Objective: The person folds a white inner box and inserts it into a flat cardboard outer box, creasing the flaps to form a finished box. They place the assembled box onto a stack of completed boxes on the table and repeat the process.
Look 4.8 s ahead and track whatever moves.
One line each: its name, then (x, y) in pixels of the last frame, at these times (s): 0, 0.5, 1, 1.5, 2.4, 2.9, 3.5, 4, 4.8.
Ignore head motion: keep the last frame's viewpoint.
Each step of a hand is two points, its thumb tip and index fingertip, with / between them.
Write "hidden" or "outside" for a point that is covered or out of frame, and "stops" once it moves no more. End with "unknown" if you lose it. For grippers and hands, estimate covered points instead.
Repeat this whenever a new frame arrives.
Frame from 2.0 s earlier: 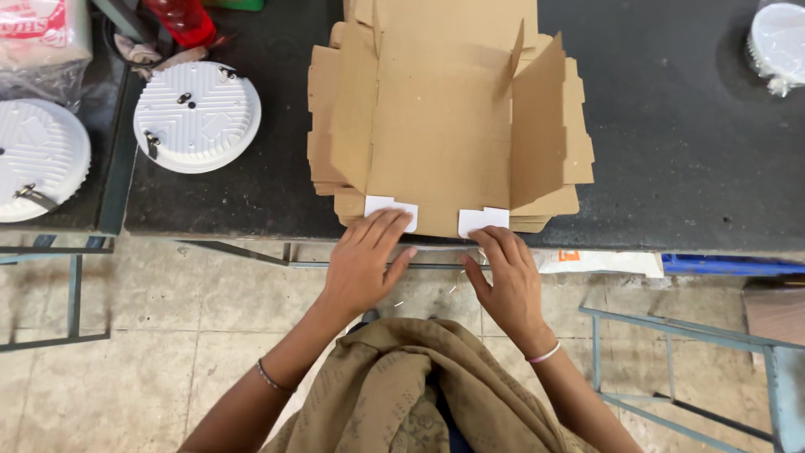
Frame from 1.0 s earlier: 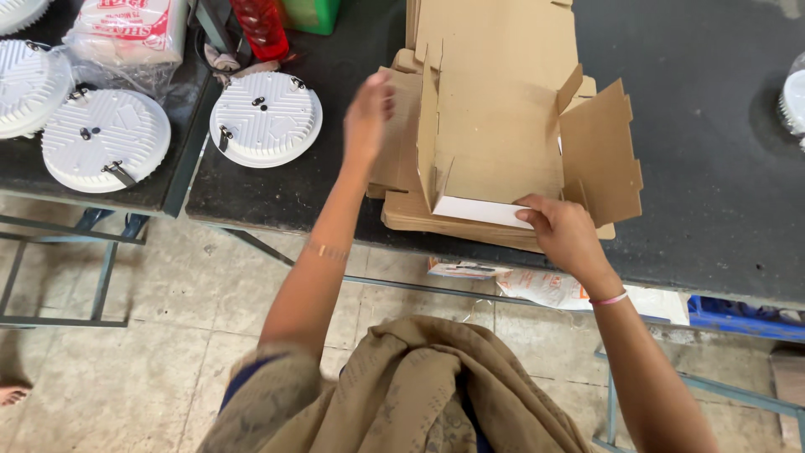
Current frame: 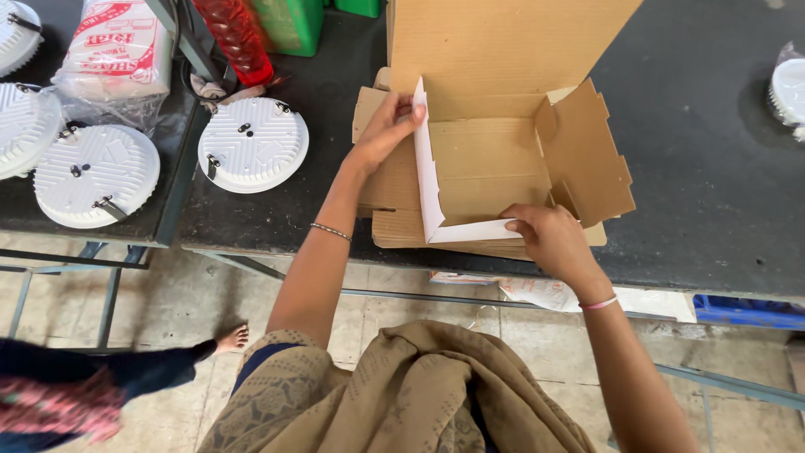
white and brown folding cardboard box: (488, 164) (497, 165) (495, 168) (531, 153) (488, 139) (472, 137) (473, 134) (473, 126) (462, 135)
left hand: (418, 104)/(417, 96) (436, 122)/(424, 110) (429, 132)/(414, 98) (471, 196)/(458, 174) (492, 168)/(484, 143) (454, 199)/(461, 177) (468, 219)/(457, 192) (459, 164)/(456, 134) (472, 195)/(460, 196)
right hand: (509, 225)/(497, 214) (472, 237)/(458, 217) (472, 246)/(483, 232) (509, 234)/(512, 215) (611, 175)/(591, 146) (536, 238)/(544, 197) (558, 208)/(526, 183) (545, 167)/(533, 151) (499, 199)/(497, 182)

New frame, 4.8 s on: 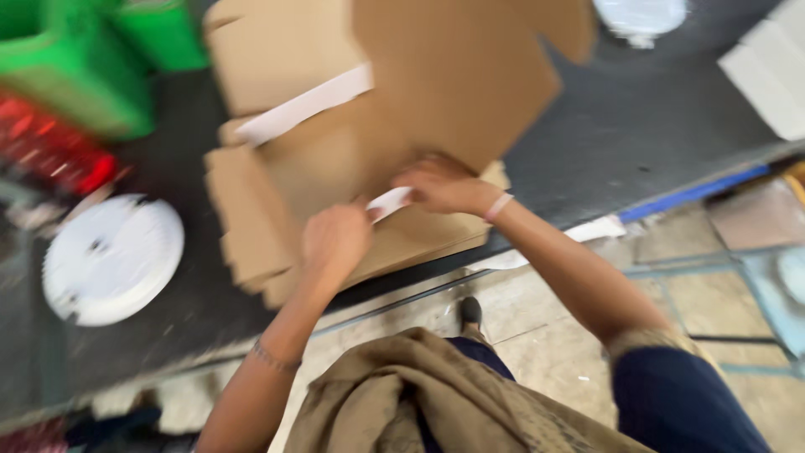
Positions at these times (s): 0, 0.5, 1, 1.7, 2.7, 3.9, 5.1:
white and brown folding cardboard box: (342, 157) (344, 174) (378, 155) (359, 165) (370, 166) (363, 170) (342, 73)
round white light in plastic wrap: (642, 13) (642, 13) (635, 4) (439, 117) (369, 178) hidden hidden
left hand: (375, 212)/(366, 216) (412, 178)/(394, 154) (424, 220)/(386, 178) (311, 200)/(298, 187) (237, 49)/(200, 35) (335, 263)/(304, 205) outside/(203, 5)
right hand: (405, 203)/(397, 187) (518, 86)/(520, 69) (600, 27)/(603, 35) (500, 82)/(482, 69) (426, 1)/outside (448, 222)/(432, 159) outside

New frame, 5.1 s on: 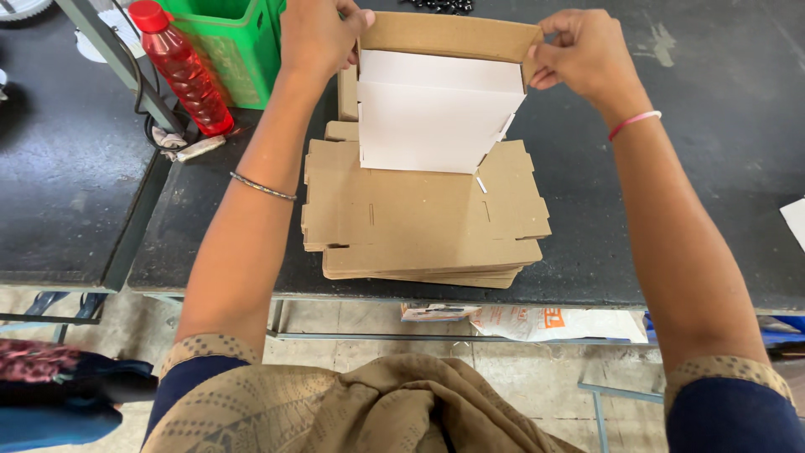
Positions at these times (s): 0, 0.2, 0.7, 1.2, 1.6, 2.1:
small white cardboard scrap: (481, 185) (481, 185) (481, 185) (481, 185) (481, 185) (415, 277)
left hand: (368, 16)/(358, 31) (371, 18)/(362, 31) (373, 22)/(364, 31) (365, 90)/(362, 63) (381, 104)/(360, 81) (399, 114)/(369, 55)
right hand: (534, 51)/(532, 42) (532, 54)/(534, 41) (531, 60)/(535, 42) (525, 104)/(531, 79) (570, 110)/(553, 104) (445, 258)/(443, 244)

